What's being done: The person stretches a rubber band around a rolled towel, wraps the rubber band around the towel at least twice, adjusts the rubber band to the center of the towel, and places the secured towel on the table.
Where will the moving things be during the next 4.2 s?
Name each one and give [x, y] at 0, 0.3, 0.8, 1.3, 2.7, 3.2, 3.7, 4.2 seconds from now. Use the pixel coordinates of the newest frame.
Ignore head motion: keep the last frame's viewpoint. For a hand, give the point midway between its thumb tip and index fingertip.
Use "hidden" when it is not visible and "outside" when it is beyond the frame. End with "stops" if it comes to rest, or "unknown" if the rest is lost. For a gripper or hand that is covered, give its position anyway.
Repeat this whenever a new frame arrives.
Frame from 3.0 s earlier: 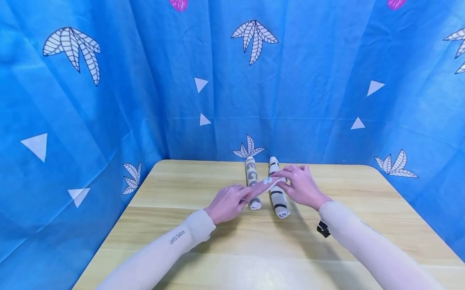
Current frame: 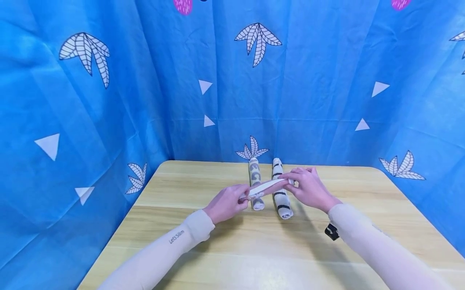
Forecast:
left hand: [246, 199] [248, 196] [245, 198] [250, 197] [252, 202] [251, 199] [251, 198] [255, 197]

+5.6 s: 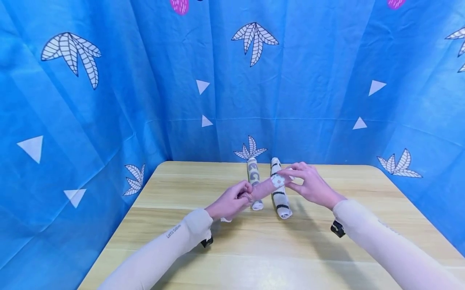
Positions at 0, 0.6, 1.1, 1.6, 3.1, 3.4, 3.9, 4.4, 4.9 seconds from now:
pink and white rolled towel: [261, 189] [262, 190] [261, 190] [259, 190] [261, 194] [262, 194] [260, 195] [257, 197] [239, 187]
thin tan rubber band: hidden hidden hidden hidden hidden hidden [255, 201] [253, 203] [238, 189]
left hand: [249, 198] [254, 201] [249, 205] [250, 201] [251, 206] [249, 209] [254, 201] [250, 204] [235, 190]

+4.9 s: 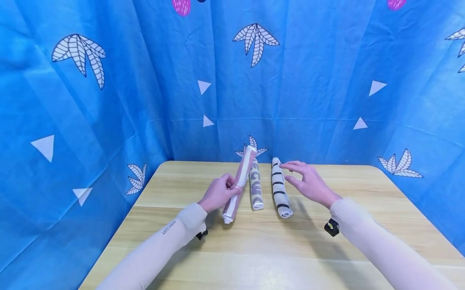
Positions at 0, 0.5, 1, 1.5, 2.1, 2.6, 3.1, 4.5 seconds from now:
pink and white rolled towel: [239, 185] [226, 182] [226, 183] [227, 179] [227, 180] [235, 181] stops
thin tan rubber band: [239, 187] [227, 183] [228, 185] [228, 181] hidden hidden hidden hidden
left hand: [235, 189] [224, 185] [225, 185] [226, 181] [230, 170] [250, 176] [257, 176] [261, 164]
right hand: [280, 172] [282, 180] [285, 184] [287, 189] [290, 192] [293, 196] stops

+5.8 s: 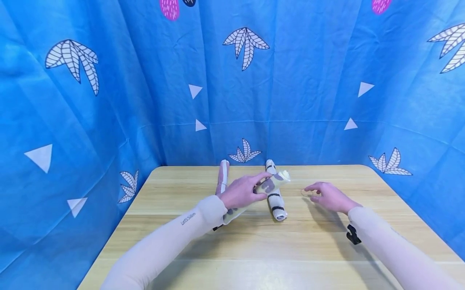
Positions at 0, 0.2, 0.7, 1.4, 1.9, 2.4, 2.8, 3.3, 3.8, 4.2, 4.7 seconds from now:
thin tan rubber band: [307, 193] [307, 193] [305, 194] [302, 192] [302, 197] [293, 190] [290, 189] [288, 190] [275, 194] [267, 195] [261, 193]
left hand: [268, 186] [269, 190] [269, 198] [267, 200] [265, 200] [264, 199] [265, 197] [265, 196] [266, 200] [264, 201] [258, 194]
right hand: [306, 195] [305, 194] [302, 196] [298, 192] [300, 202] [289, 187] [285, 188] [279, 193] [266, 196] [265, 193] [280, 173]

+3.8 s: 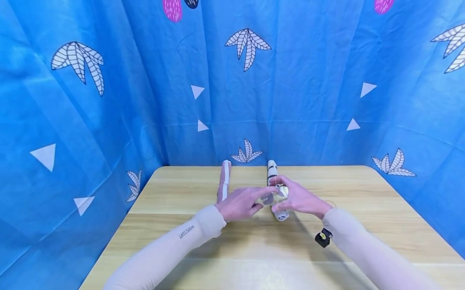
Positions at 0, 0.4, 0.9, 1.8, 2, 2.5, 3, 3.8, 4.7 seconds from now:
thin tan rubber band: [277, 194] [269, 195] [262, 193] [263, 192] [262, 192] [264, 191] [263, 192] [267, 195] [262, 194]
left hand: [267, 200] [266, 201] [260, 194] [260, 197] [259, 194] [259, 194] [258, 193] [263, 198] [258, 195]
right hand: [268, 196] [267, 193] [282, 174] [261, 188] [261, 194] [264, 196] [265, 186] [270, 185] [267, 192]

